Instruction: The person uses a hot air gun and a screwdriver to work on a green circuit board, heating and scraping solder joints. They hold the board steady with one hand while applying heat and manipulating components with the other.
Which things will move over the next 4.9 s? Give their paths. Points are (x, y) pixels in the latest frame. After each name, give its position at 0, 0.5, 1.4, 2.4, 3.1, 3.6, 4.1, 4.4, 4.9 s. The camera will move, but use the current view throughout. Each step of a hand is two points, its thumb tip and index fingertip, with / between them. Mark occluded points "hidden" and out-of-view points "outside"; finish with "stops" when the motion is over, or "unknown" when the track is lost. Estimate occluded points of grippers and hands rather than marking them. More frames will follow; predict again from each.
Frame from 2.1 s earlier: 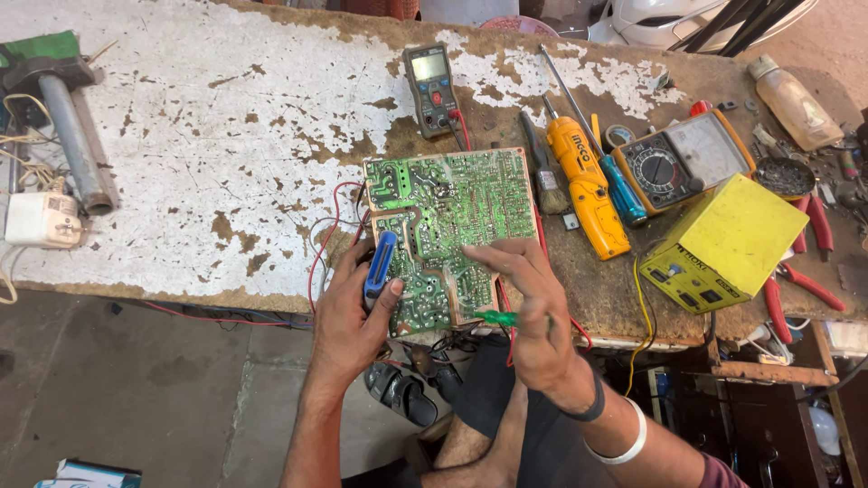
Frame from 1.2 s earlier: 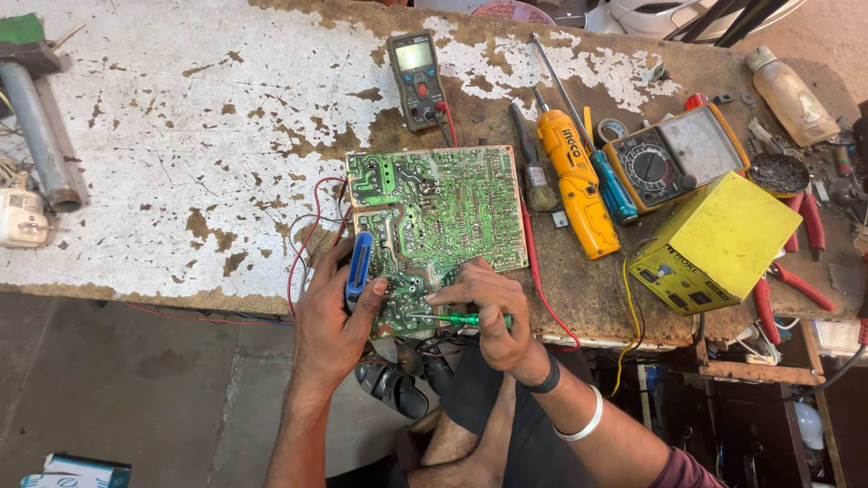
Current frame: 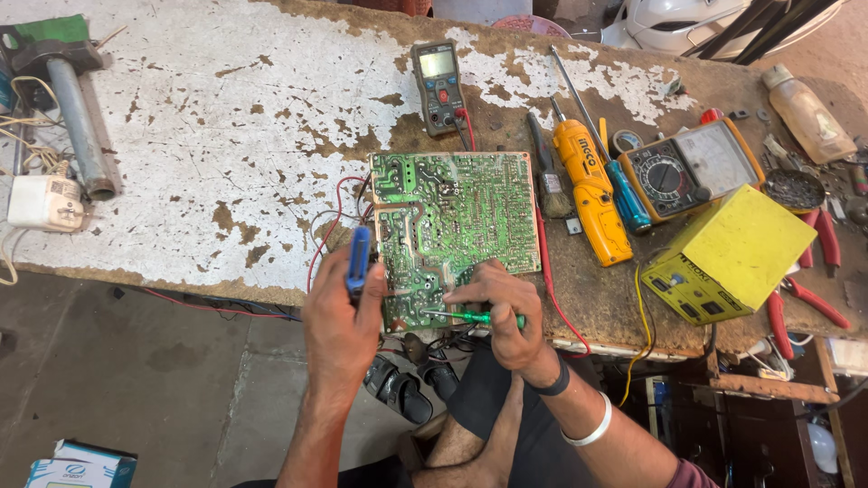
green-handled screwdriver: (475, 317) (475, 321) (471, 319) (470, 316) (494, 274) (452, 298) (447, 308) (448, 311) (448, 303)
blue plastic lighter-like tool: (358, 259) (300, 238) (297, 285) (311, 255) (378, 273) (378, 269) stops
left hand: (380, 269)/(372, 266) (299, 260)/(318, 265) (288, 294)/(316, 318) (312, 268)/(336, 291) (402, 284)/(376, 241) (400, 283)/(371, 230) stops
right hand: (505, 311)/(452, 298) (497, 319)/(451, 304) (499, 314)/(451, 301) (494, 312)/(450, 298) (491, 276)/(486, 256) (438, 295)/(432, 284) (434, 297)/(425, 290) (438, 302)/(426, 293) (439, 304)/(430, 294)

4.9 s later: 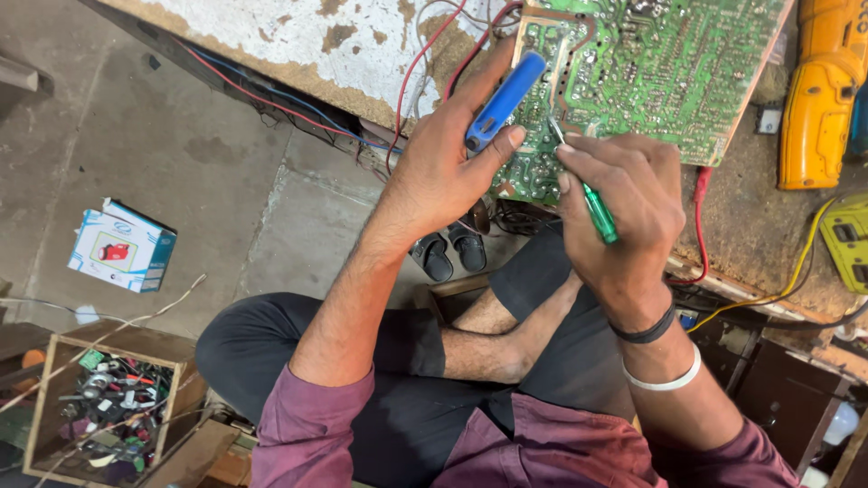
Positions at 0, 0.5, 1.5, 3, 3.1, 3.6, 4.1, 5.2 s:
green circuit board: (637, 76) (642, 79) (632, 84) (659, 81) (648, 85) (641, 103) (649, 98) (664, 32)
green-handled screwdriver: (585, 184) (603, 205) (598, 191) (643, 203) (641, 206) (645, 224) (633, 208) (627, 179)
blue plastic lighter-like tool: (505, 102) (509, 105) (508, 99) (470, 91) (464, 84) (470, 89) (471, 99) (507, 138)
left hand: (525, 137)/(509, 45) (523, 140)/(508, 47) (524, 138)/(507, 48) (515, 129)/(498, 69) (509, 130)/(484, 55) (504, 123)/(496, 101) (507, 128)/(486, 134) (534, 130)/(521, 99)
right hand: (567, 182)/(566, 165) (586, 199)/(584, 180) (579, 183)/(574, 161) (618, 199)/(617, 181) (617, 203)/(614, 182) (616, 226)/(615, 204) (608, 205)/(610, 184) (604, 176)/(605, 155)

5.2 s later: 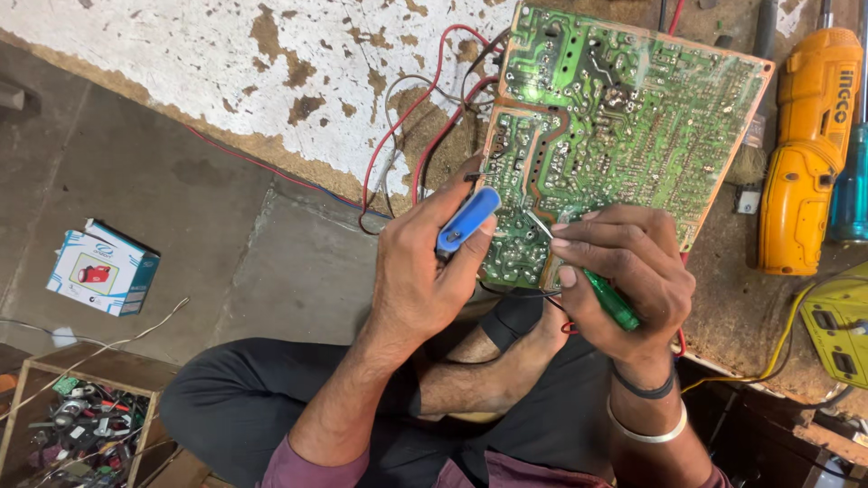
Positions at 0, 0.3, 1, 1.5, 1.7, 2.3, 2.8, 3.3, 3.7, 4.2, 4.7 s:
green circuit board: (610, 152) (622, 168) (615, 169) (625, 164) (624, 152) (620, 167) (619, 173) (618, 172) (617, 163) (622, 156) (622, 164)
green-handled screwdriver: (585, 271) (590, 292) (573, 296) (660, 323) (847, 286) (807, 277) (797, 274) (793, 270) (805, 276) (834, 286) (799, 282)
blue plastic lighter-like tool: (467, 222) (470, 225) (472, 214) (469, 215) (467, 205) (464, 208) (464, 211) (464, 210) (460, 208) (464, 203) (469, 203)
left hand: (492, 219)/(483, 183) (493, 225)/(486, 191) (489, 226)/(486, 188) (496, 222)/(488, 183) (502, 215)/(484, 225) (500, 211)/(473, 230) (499, 213)/(480, 223) (499, 213)/(479, 221) (495, 212)/(469, 233) (504, 206)/(477, 228) (506, 208)/(478, 233)
right hand: (562, 265)/(563, 246) (566, 278)/(568, 261) (558, 285)/(554, 270) (637, 303)/(636, 288) outside/(847, 248) (813, 243)/(778, 237) (807, 244)/(769, 245) (801, 244)/(767, 245) (805, 235)/(772, 238) (825, 237)/(810, 242) (779, 241)/(775, 239)

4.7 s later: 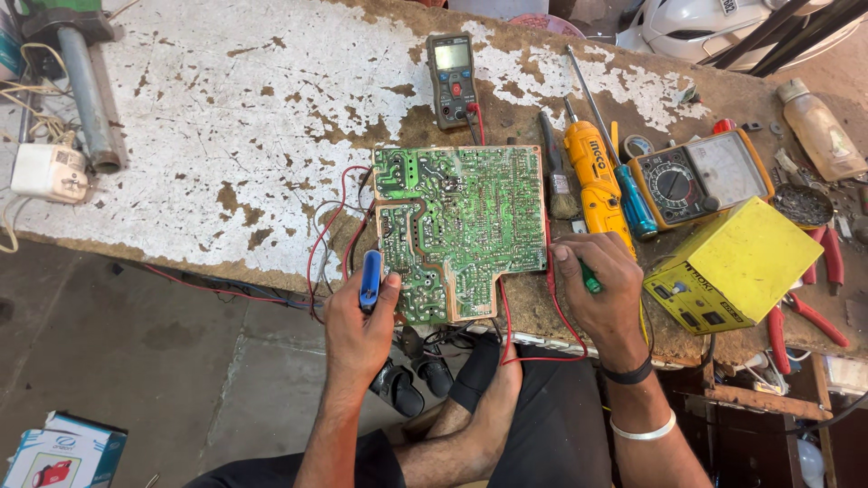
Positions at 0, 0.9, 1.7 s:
green-handled screwdriver: (580, 268) (578, 269) (509, 289)
left hand: (395, 275)/(384, 299) (396, 275)/(384, 300) (393, 274)/(384, 250)
right hand: (558, 248)/(558, 247) (556, 248)/(556, 247) (514, 290)/(498, 264)

